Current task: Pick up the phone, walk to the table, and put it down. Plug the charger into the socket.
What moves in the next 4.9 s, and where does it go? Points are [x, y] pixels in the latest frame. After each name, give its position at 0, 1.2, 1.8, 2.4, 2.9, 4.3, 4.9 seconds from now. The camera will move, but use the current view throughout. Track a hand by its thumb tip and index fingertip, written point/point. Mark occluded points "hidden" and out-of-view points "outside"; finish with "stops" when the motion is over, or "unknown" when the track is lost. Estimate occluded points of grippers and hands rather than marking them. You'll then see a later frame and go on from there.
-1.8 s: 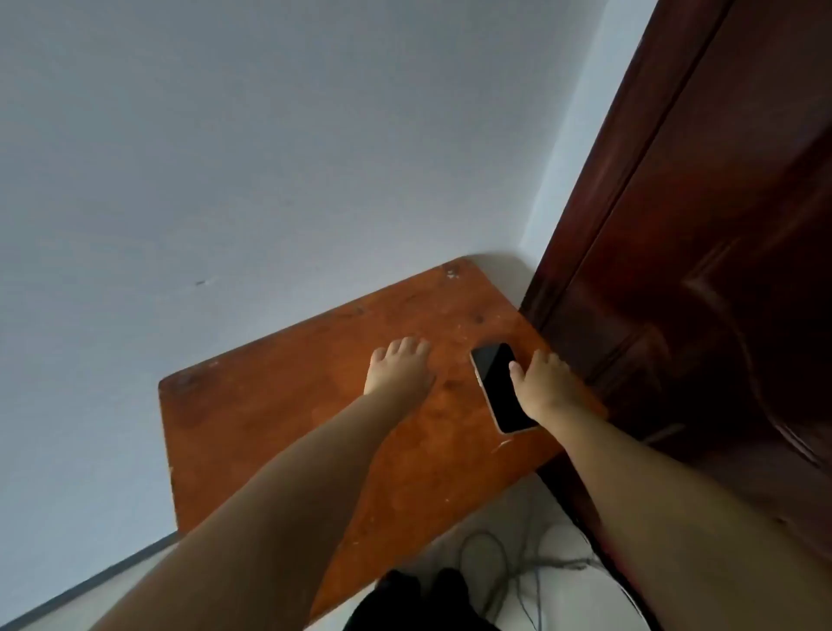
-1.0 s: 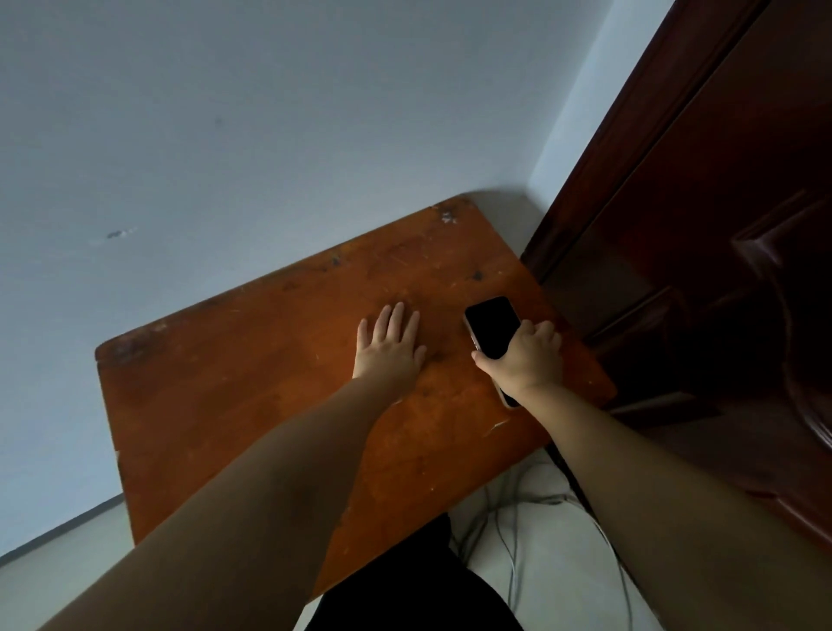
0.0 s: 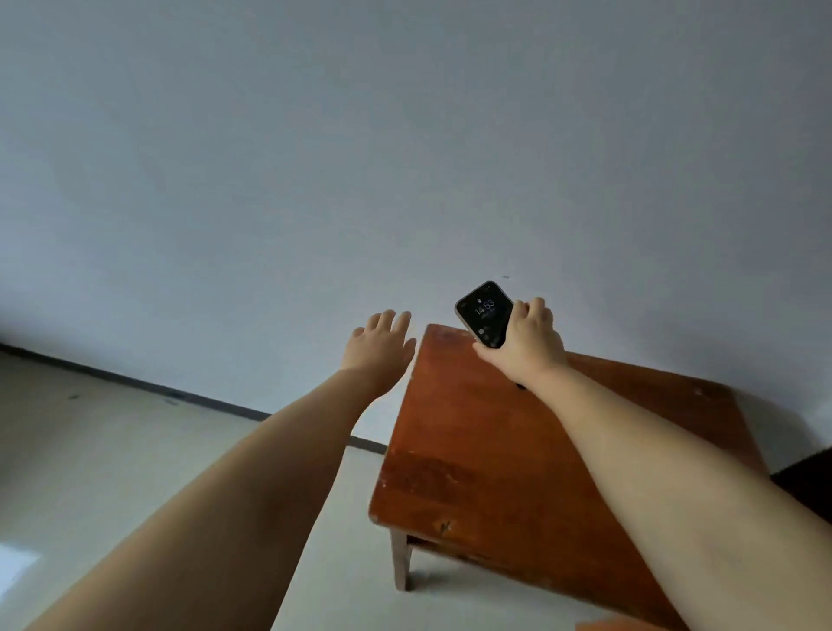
black smartphone: [497, 325] outside outside outside outside outside outside
left hand: [411, 334]/[404, 311] outside outside outside outside outside outside
right hand: [474, 345]/[515, 316] outside outside outside outside outside outside

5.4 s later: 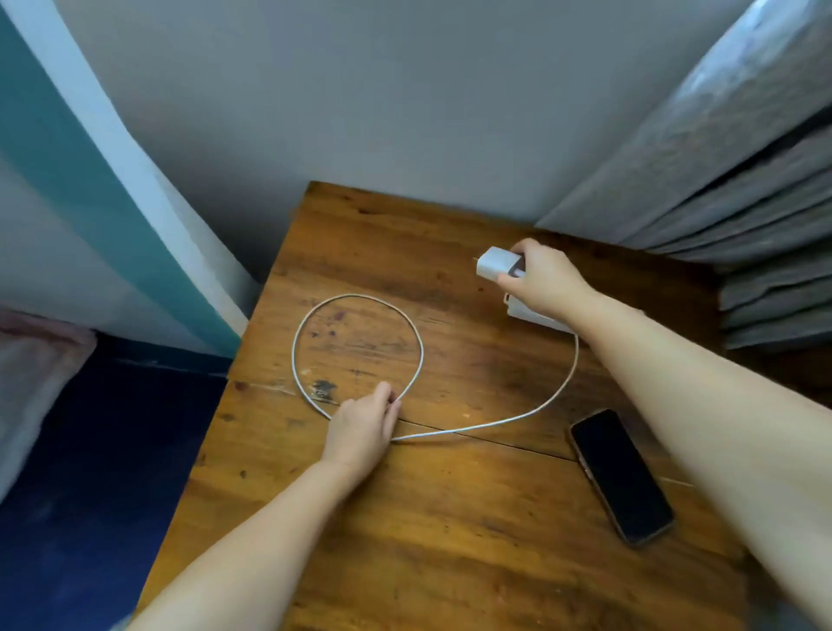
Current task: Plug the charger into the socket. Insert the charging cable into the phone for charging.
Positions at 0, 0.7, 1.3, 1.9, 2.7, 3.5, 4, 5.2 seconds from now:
black smartphone: [620, 476] [620, 476] [620, 476] [620, 476] [634, 454] [460, 359] [446, 364] [468, 371]
white charger adapter: [499, 265] [598, 300] [594, 299] stops
white charging cable: [410, 377] [470, 382] [485, 387] [617, 380] [619, 369] [574, 377] [564, 378] [561, 402]
left hand: [399, 401]/[389, 404] [460, 399]/[448, 403] [484, 392]/[475, 395] [568, 424]/[574, 423] [596, 419]/[598, 419] [410, 333]/[422, 326] [396, 336]/[404, 332] [396, 313]/[437, 311]
right hand: [497, 275]/[510, 252] [599, 308]/[598, 287] [578, 307]/[565, 283] [631, 421]/[627, 437] [652, 393]/[633, 408] [534, 400]/[515, 411] [526, 408]/[499, 400] [511, 380]/[477, 388]

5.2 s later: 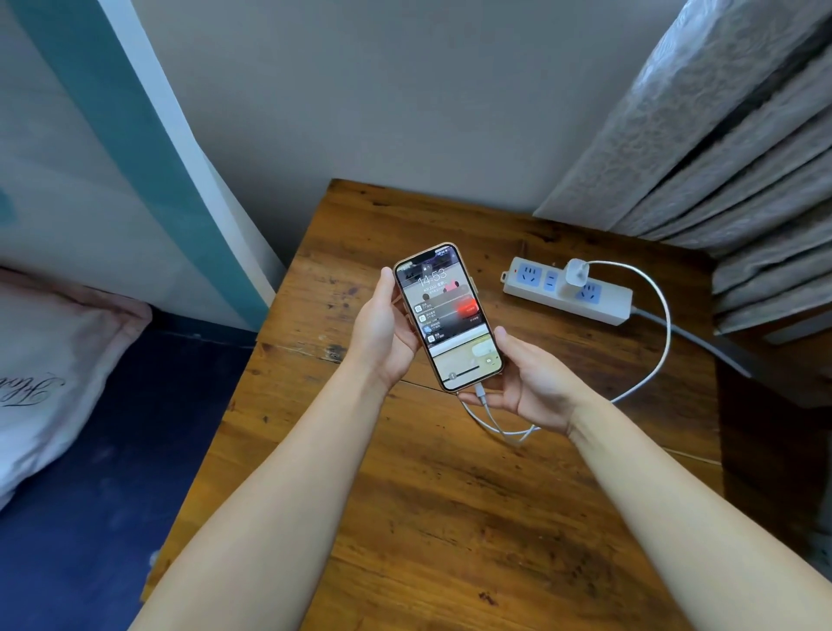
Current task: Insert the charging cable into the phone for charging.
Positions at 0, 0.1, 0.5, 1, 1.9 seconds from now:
black smartphone: [447, 316] [445, 315] [441, 315] [392, 326] [357, 346]
left hand: [391, 273]/[428, 274] [389, 272]/[425, 274] [385, 272]/[420, 272] [337, 296]/[369, 292] [329, 363]/[306, 333]
right hand: [489, 331]/[461, 340] [488, 330]/[460, 338] [483, 329]/[456, 337] [427, 333]/[405, 324] [390, 330]/[375, 333]

